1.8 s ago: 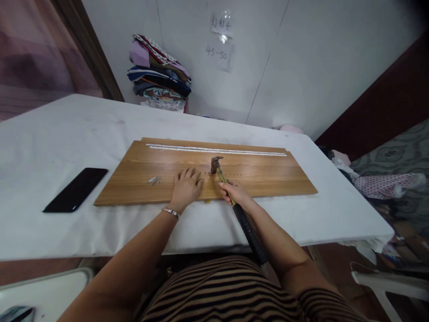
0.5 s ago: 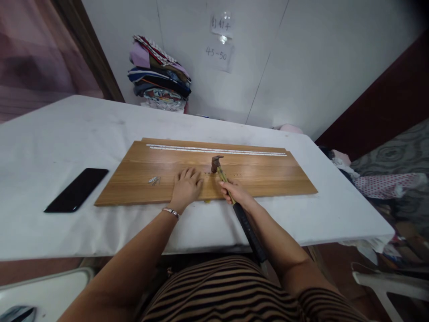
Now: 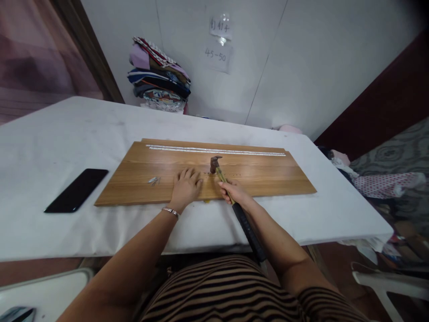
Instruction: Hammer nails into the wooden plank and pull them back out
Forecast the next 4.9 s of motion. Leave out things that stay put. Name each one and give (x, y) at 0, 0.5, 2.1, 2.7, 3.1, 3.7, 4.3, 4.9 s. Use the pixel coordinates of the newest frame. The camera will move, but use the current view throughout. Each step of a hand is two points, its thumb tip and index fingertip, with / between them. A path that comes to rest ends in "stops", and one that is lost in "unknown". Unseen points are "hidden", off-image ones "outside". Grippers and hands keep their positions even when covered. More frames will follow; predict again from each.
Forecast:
claw hammer with yellow and black handle: (235, 204) (236, 204) (213, 200) (181, 208) (185, 206) stops
left hand: (200, 180)/(200, 174) (200, 180)/(200, 174) (209, 164)/(213, 174) (204, 171)/(204, 178) (209, 169)/(207, 175) stops
right hand: (216, 182)/(223, 189) (217, 183)/(223, 189) (200, 176)/(203, 180) (257, 166)/(258, 162) (259, 169)/(260, 167) stops

